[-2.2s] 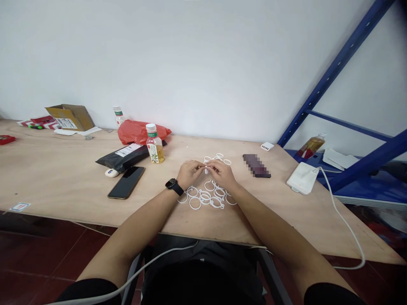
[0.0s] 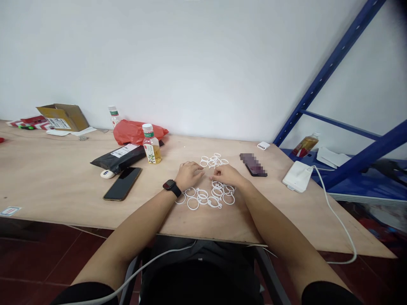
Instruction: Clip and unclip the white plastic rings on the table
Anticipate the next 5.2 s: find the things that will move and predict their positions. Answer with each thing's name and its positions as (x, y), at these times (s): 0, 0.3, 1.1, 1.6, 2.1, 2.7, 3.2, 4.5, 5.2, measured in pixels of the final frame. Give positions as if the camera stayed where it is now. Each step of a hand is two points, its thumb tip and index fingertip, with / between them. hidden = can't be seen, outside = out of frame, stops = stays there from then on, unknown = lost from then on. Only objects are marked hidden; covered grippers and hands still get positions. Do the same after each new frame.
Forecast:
white plastic ring: (216, 183) (210, 177) (207, 171) (207, 171) hidden hidden hidden hidden hidden
white plastic ring: hidden hidden hidden hidden (202, 170) (205, 170) (215, 165) hidden hidden
white plastic ring: hidden hidden hidden (217, 186) (217, 186) (217, 186) (217, 186) (209, 167) hidden
left hand: (203, 173)/(203, 170) (205, 173)/(204, 170) (203, 167)/(203, 167) (202, 172)/(202, 170) (205, 173)/(206, 166) (205, 172)/(206, 168) (200, 177)/(199, 174) (197, 171)/(198, 171) (190, 174)/(191, 175)
right hand: (210, 178)/(216, 179) (207, 172)/(207, 174) (208, 164)/(204, 164) (214, 173)/(212, 172) (207, 171)/(204, 170) (205, 170)/(204, 170) (213, 167)/(211, 164) (211, 164)/(210, 164) (206, 173)/(204, 172)

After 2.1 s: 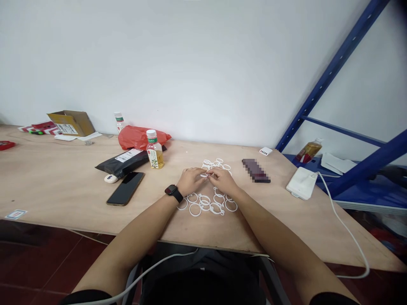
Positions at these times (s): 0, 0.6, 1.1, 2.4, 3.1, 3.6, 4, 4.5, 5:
white plastic ring: (204, 175) (207, 175) (217, 170) hidden hidden hidden hidden hidden hidden
white plastic ring: (219, 191) (219, 191) (219, 191) (212, 172) hidden hidden hidden hidden hidden
white plastic ring: hidden hidden (194, 196) (194, 196) (196, 189) (198, 186) (201, 183) (207, 174) (202, 178)
white plastic ring: hidden hidden hidden (188, 192) (189, 185) (192, 185) (193, 181) (194, 187) (194, 187)
left hand: (207, 178)/(208, 171) (207, 177)/(208, 173) (202, 182)/(201, 179) (199, 176)/(200, 176) (192, 179)/(193, 180) (195, 180)/(195, 182) (196, 176)/(195, 177) (199, 181)/(199, 181) (205, 175)/(204, 175)
right hand: (209, 176)/(206, 175) (207, 175)/(206, 175) (215, 172)/(213, 169) (213, 169)/(212, 169) (208, 178)/(206, 177) (199, 188)/(199, 186) (201, 186)/(204, 187) (207, 174)/(208, 178) (202, 184)/(200, 186)

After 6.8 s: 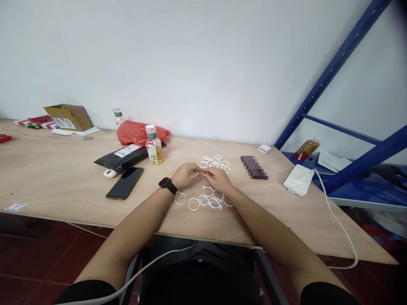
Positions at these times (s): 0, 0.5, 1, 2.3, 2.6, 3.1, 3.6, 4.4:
white plastic ring: hidden hidden (179, 181) (205, 169) (205, 171) (206, 170) (209, 170) hidden
white plastic ring: (208, 191) (208, 191) (208, 191) (208, 191) (208, 191) (208, 191) (208, 191) (209, 174)
left hand: (201, 173)/(202, 173) (205, 171)/(206, 171) (187, 174)/(185, 171) (204, 168)/(204, 165) (205, 169)/(205, 169) (206, 167)/(206, 167) (200, 186)/(206, 183) (206, 174)/(209, 174)
right hand: (204, 174)/(199, 171) (206, 169)/(204, 170) (214, 165)/(212, 164) (206, 168)/(202, 164) (206, 168)/(203, 169) (207, 168)/(204, 166) (215, 165)/(212, 162) (206, 172)/(204, 172)

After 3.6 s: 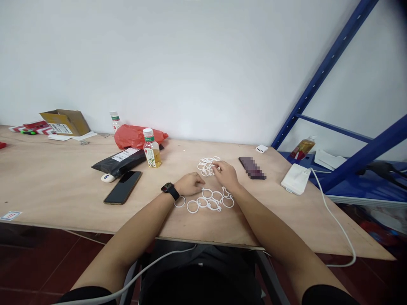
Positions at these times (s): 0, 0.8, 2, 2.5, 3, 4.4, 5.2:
white plastic ring: (207, 193) (207, 176) (206, 171) hidden hidden hidden hidden
white plastic ring: (179, 201) (179, 201) (179, 201) (187, 187) (199, 176) (216, 164) hidden
white plastic ring: (217, 196) (217, 196) (217, 196) (217, 196) (217, 196) (217, 196) (224, 181)
white plastic ring: (212, 204) (212, 204) (212, 204) (212, 204) (212, 204) (212, 204) (209, 196)
left hand: (199, 188)/(205, 184) (204, 176)/(207, 176) (197, 173)/(195, 173) (186, 185)/(186, 183) (201, 172)/(203, 173) (215, 198)/(216, 190) (213, 188)/(210, 189)
right hand: (213, 167)/(210, 164) (204, 174)/(203, 174) (212, 165)/(211, 166) (209, 168)/(208, 169) (202, 173)/(199, 172) (221, 165)/(215, 162) (226, 177)/(223, 177)

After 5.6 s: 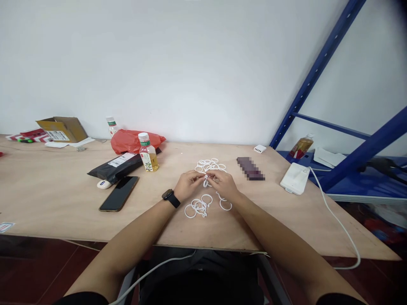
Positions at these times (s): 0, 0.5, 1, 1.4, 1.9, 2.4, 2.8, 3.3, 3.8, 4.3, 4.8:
white plastic ring: hidden hidden hidden (223, 193) (209, 181) (207, 182) (212, 177) hidden hidden hidden hidden
white plastic ring: (207, 200) (207, 200) (207, 200) (207, 200) (207, 200) (207, 200) (207, 200) (203, 191) (201, 184) (204, 182) (206, 181)
left hand: (206, 178)/(207, 177) (205, 177)/(203, 179) (205, 177)/(204, 176) (198, 177)/(200, 173) (205, 179)/(206, 177) (205, 179)/(204, 180) (203, 194)/(206, 192) (198, 190)/(199, 193) (205, 189)/(207, 180) (206, 182)/(206, 179) (205, 179)/(205, 180)
right hand: (207, 177)/(205, 174) (207, 178)/(204, 179) (207, 175)/(203, 177) (219, 193)/(221, 192) (207, 178)/(203, 175) (205, 178)/(203, 178) (212, 175)/(210, 173) (211, 193)/(203, 192) (210, 185)/(204, 183) (207, 179)/(206, 181) (206, 178)/(205, 180)

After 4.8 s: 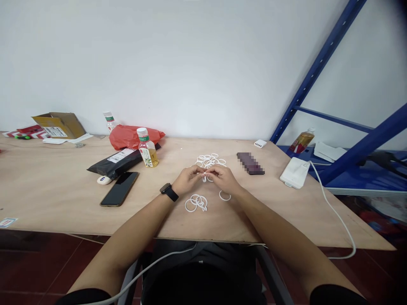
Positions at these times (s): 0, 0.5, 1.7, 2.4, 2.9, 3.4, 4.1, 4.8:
white plastic ring: (225, 195) (224, 193) (206, 175) (206, 176) (215, 168) hidden hidden hidden
white plastic ring: (202, 202) (202, 202) (202, 202) (202, 202) (202, 202) (201, 195) (205, 175) (215, 170)
left hand: (205, 174)/(204, 175) (199, 173)/(200, 169) (205, 174)/(203, 175) (205, 173)/(203, 175) (207, 189)/(207, 183) (208, 192)/(203, 193) (204, 172)/(204, 171) (202, 200)/(202, 195)
right hand: (206, 173)/(205, 175) (220, 190)/(223, 190) (206, 173)/(203, 174) (206, 172)/(203, 174) (213, 167)/(211, 163) (211, 169)/(208, 168) (206, 172)/(203, 172) (212, 168)/(210, 165)

